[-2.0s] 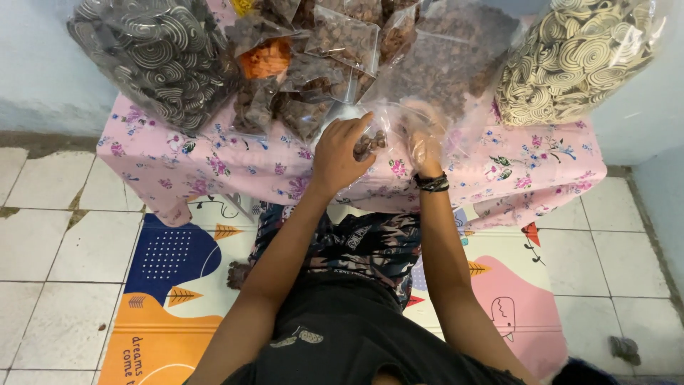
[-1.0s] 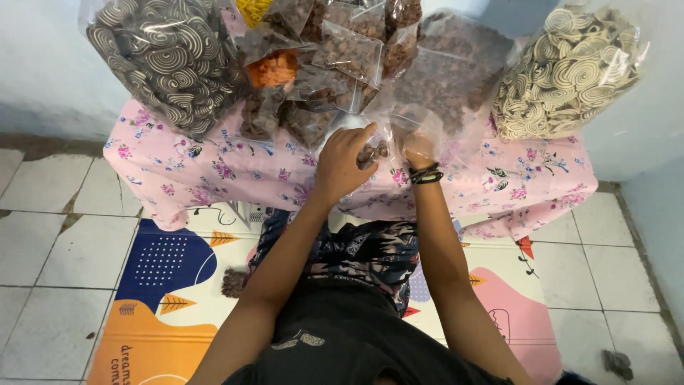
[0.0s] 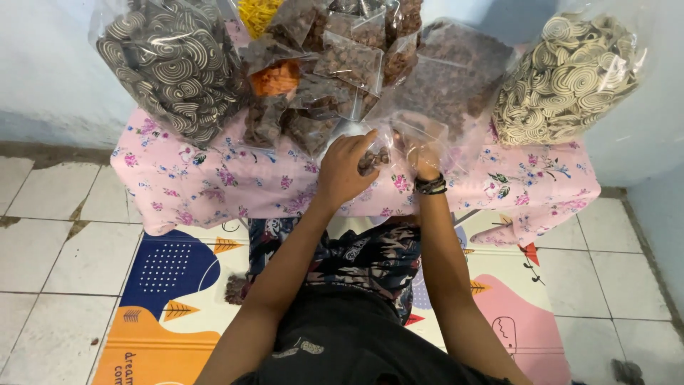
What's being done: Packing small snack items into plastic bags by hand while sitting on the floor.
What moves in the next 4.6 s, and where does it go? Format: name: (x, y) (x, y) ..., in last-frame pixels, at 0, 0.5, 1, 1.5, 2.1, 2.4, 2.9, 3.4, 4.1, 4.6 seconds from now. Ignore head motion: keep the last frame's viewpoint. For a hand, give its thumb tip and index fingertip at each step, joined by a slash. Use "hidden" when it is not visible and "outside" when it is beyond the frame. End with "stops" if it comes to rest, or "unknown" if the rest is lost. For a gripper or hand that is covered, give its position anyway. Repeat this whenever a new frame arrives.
left hand: (376, 167)/(377, 132) (375, 166)/(375, 131) (376, 170)/(376, 135) (374, 169)/(374, 134) (375, 169)/(374, 136) (375, 170)/(375, 136) (376, 169)/(377, 139) (379, 165)/(378, 137) (388, 174)/(382, 134) (384, 174)/(380, 137)
right hand: (420, 137)/(411, 117) (422, 128)/(415, 121) (405, 141)/(409, 127) (386, 141)/(392, 131) (390, 150)/(395, 135) (383, 145)/(389, 134) (391, 147)/(389, 139) (396, 152)/(387, 143) (398, 153)/(396, 139) (381, 135)/(399, 128)

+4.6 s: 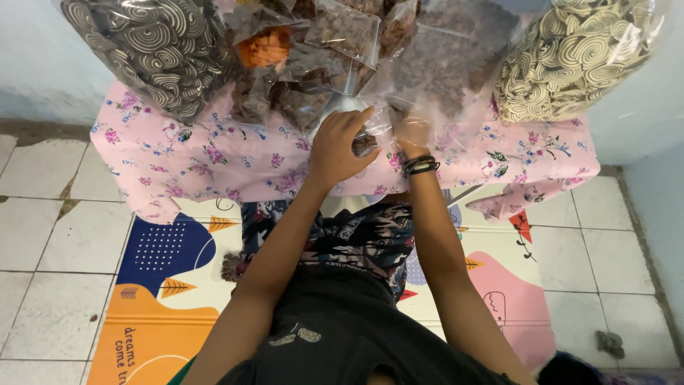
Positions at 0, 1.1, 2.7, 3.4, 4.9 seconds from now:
left hand: (378, 150)/(374, 110) (374, 148)/(367, 107) (372, 149)/(362, 107) stops
right hand: (377, 109)/(396, 101) (381, 105)/(395, 98) (393, 115)/(405, 110) (410, 110)/(426, 90) (398, 138)/(406, 121)

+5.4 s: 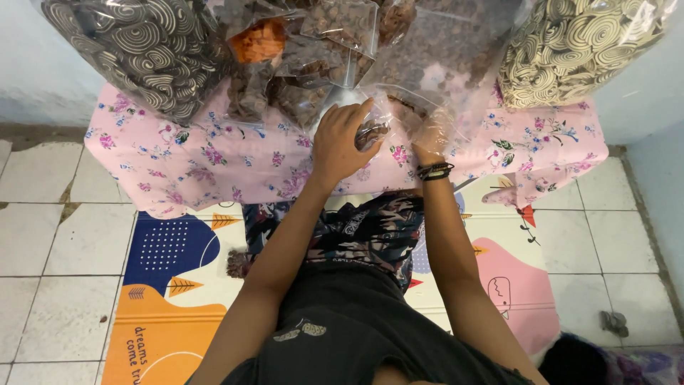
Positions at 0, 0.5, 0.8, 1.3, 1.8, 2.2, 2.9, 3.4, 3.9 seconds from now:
right hand: (400, 122)/(421, 114) (407, 117)/(427, 117) (410, 111)/(424, 101) (393, 117)/(396, 104) (433, 104)/(411, 99) (392, 109)/(418, 106) (400, 125)/(403, 111) (416, 113)/(418, 113) (392, 126)/(392, 109)

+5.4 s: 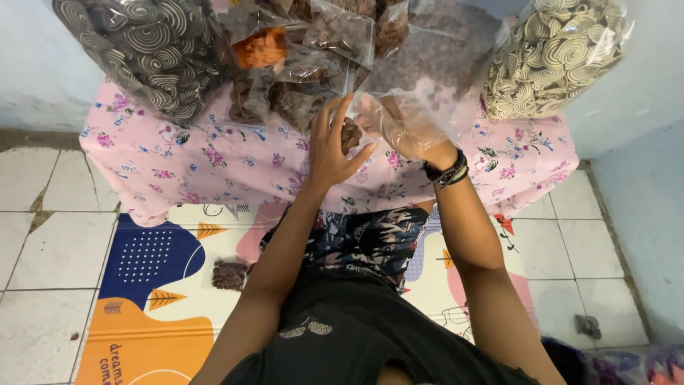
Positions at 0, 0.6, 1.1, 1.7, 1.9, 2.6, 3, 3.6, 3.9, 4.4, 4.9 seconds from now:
left hand: (375, 146)/(349, 98) (374, 150)/(352, 97) (380, 153)/(362, 100) (382, 153)/(369, 104) stops
right hand: (371, 123)/(359, 132) (367, 116)/(361, 130) (416, 148)/(412, 132) (384, 115)/(400, 113) (379, 99)/(393, 99) (401, 126)/(419, 117) (392, 119)/(413, 112) (384, 112)/(402, 103) (395, 129)/(398, 118) (381, 125)/(388, 119) (387, 123)/(398, 117)

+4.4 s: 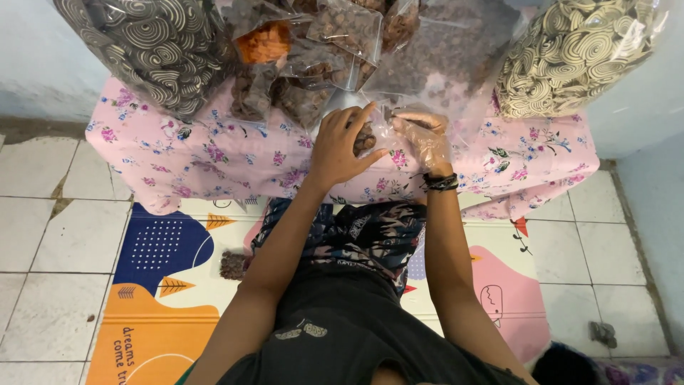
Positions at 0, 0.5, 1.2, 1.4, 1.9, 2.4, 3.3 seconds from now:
right hand: (385, 123)/(393, 116) (391, 121)/(403, 115) (377, 122)/(376, 115) (380, 114)/(380, 110) (410, 116)/(409, 118) (402, 115)/(414, 109) (402, 119)/(404, 100)

